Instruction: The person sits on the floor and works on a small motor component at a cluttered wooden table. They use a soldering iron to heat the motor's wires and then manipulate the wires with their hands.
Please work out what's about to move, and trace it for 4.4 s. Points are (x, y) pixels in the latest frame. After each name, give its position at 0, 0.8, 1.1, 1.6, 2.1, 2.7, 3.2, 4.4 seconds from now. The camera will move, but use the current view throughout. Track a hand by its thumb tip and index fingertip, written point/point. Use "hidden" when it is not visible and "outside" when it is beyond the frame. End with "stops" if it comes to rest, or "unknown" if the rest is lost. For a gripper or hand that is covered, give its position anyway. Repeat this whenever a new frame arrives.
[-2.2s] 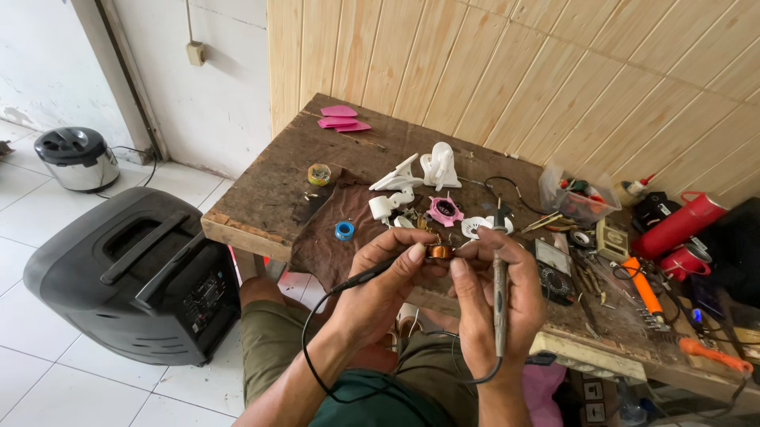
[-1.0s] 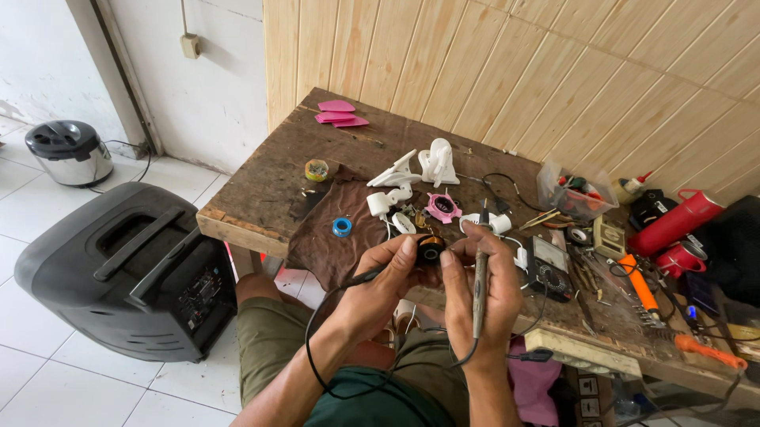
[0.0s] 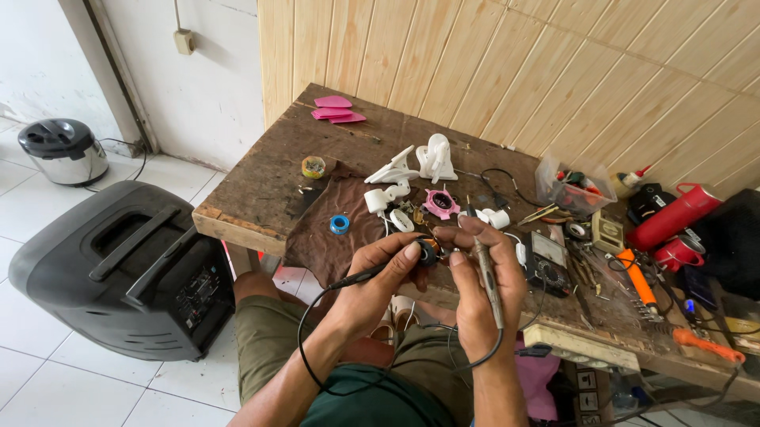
small copper motor coil: (427, 250) (421, 254) (423, 256) (422, 247) (424, 252) (378, 257) (379, 253) (463, 227)
black test probe with cable: (363, 275) (354, 268) (359, 273) (369, 283) (373, 289) (337, 277) (334, 272) (411, 249)
gray test probe with cable: (488, 279) (488, 288) (488, 283) (476, 286) (477, 284) (464, 340) (473, 325) hidden
left hand: (417, 250)/(435, 244) (407, 249)/(421, 241) (410, 253)/(423, 244) (417, 257)/(413, 242) (425, 264)/(421, 249) (371, 262)/(371, 252) (367, 255)/(371, 248) (448, 231)/(457, 220)
right hand: (454, 256)/(461, 224) (452, 262)/(462, 231) (449, 255)/(463, 225) (436, 263)/(453, 233) (442, 259)/(454, 233) (463, 363)/(461, 343) (505, 278)/(520, 276) (522, 300)/(499, 289)

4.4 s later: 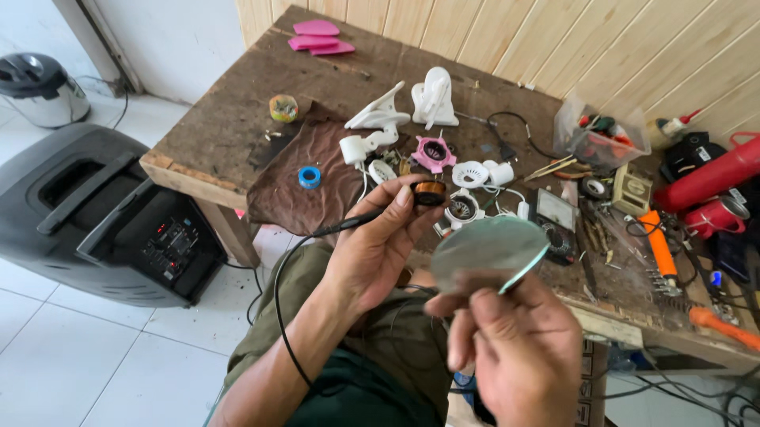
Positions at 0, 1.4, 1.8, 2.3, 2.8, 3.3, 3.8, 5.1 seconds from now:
small copper motor coil: (429, 192) (401, 196) (403, 200) (405, 201) stops
black test probe with cable: (359, 219) (317, 230) (317, 233) stops
round glass magnifying lens: (489, 255) (459, 296) (453, 292) stops
left hand: (407, 198)/(422, 183) (373, 197)/(396, 186) (374, 200)/(399, 194) (376, 199)/(398, 199) (379, 199)/(404, 199) (380, 200)/(410, 196) (380, 200)/(404, 193) (380, 201)/(403, 197)
right hand: (485, 299)/(460, 280) (438, 353)/(432, 310) (434, 350)/(426, 304) (437, 349)/(430, 305) stops

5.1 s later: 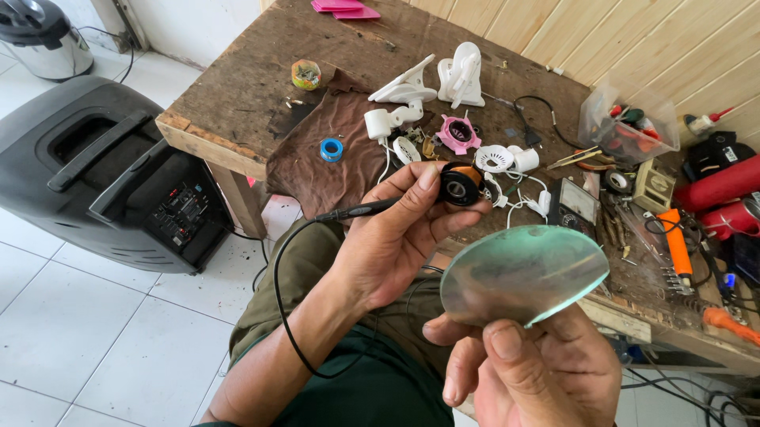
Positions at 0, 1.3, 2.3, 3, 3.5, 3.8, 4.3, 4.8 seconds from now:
small copper motor coil: (460, 185) (447, 191) (446, 192) (447, 193) (446, 184) (456, 187) (446, 177) (449, 188)
black test probe with cable: (365, 210) (380, 256) (379, 256) (381, 260) (377, 249) (371, 231) (371, 236) (389, 258)
round glass magnifying lens: (524, 278) (507, 275) (510, 275) (517, 274) (514, 273) stops
left hand: (430, 179)/(454, 177) (465, 216)/(436, 177) (465, 212)/(449, 186) (466, 213)/(451, 190) (457, 207)/(446, 183) (443, 195)/(453, 176) (450, 200)/(435, 161) (458, 214)/(425, 156)

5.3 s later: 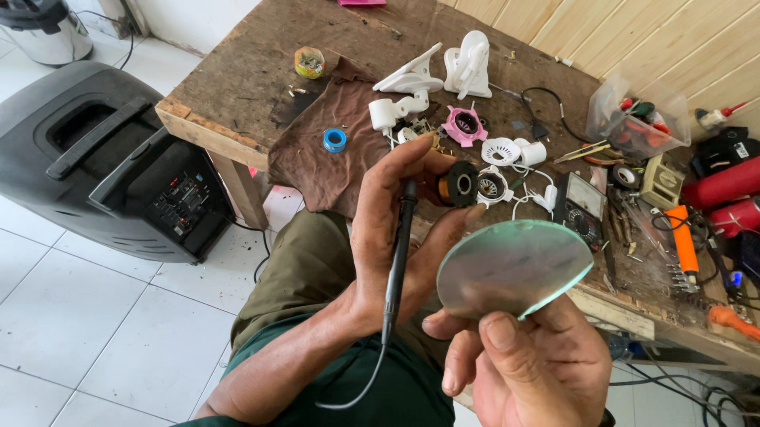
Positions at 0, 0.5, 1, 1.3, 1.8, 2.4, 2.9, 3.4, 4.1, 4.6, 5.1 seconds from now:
small copper motor coil: (458, 185) (458, 172) (458, 166) (458, 167) (460, 169) (458, 174) (456, 168) (462, 176) (462, 178) stops
black test probe with cable: (399, 255) (375, 237) (366, 202) (366, 204) (366, 205) (365, 205) (365, 206) (365, 211) stops
left hand: (472, 210)/(423, 143) (467, 198)/(433, 151) (433, 167)/(439, 161) (433, 167)/(436, 161) (435, 169)/(437, 163) (432, 167)/(449, 160) (443, 174)/(460, 137) (437, 170)/(473, 159) (438, 172)/(468, 173) (442, 173)/(479, 160) (435, 169)/(484, 169)

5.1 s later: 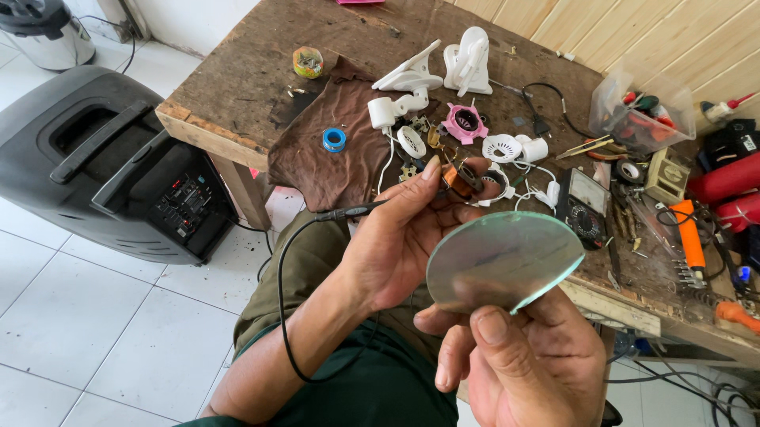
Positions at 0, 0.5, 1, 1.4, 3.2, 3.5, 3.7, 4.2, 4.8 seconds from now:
small copper motor coil: (461, 181) (459, 181) (460, 181) (458, 181) hidden (408, 171) (409, 173) (411, 169) (414, 164)
black test probe with cable: (357, 211) (356, 211) (356, 211) (356, 212) (329, 203) (346, 207) (346, 208) (337, 219) (346, 203)
round glass magnifying lens: (505, 263) (502, 264) (503, 263) (503, 263) hidden hidden hidden (502, 217) (429, 218)
left hand: (432, 167)/(482, 166) (432, 166)/(481, 166) (434, 165)/(481, 166) (435, 167)/(479, 166) (377, 166)/(390, 156) (396, 175)/(405, 166) (401, 176)/(411, 167) (397, 186)/(417, 171) (401, 170)/(420, 152)

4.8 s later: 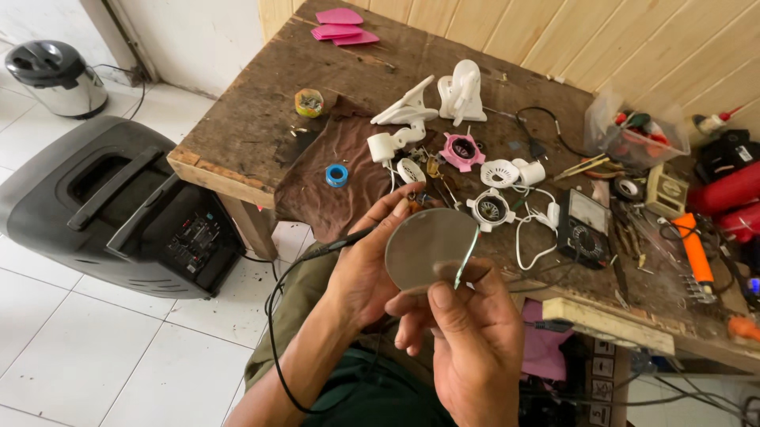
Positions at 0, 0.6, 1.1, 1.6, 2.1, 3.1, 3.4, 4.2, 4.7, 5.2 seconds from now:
black test probe with cable: (354, 237) (334, 237) stops
round glass magnifying lens: (432, 250) (440, 286) (455, 301) stops
left hand: (404, 205)/(420, 185) (396, 202)/(418, 176) (407, 207)/(427, 168) (405, 207)/(417, 181) (404, 206)/(416, 188) (404, 206)/(409, 194) (404, 208)/(411, 193) (406, 212)/(428, 171) stops
right hand: (442, 290)/(440, 278) (441, 345)/(446, 321) (456, 364)/(458, 336) (462, 361)/(466, 332) (456, 358)/(461, 327) (460, 362)/(465, 330) (460, 359)/(467, 329) (457, 363)/(460, 333) stops

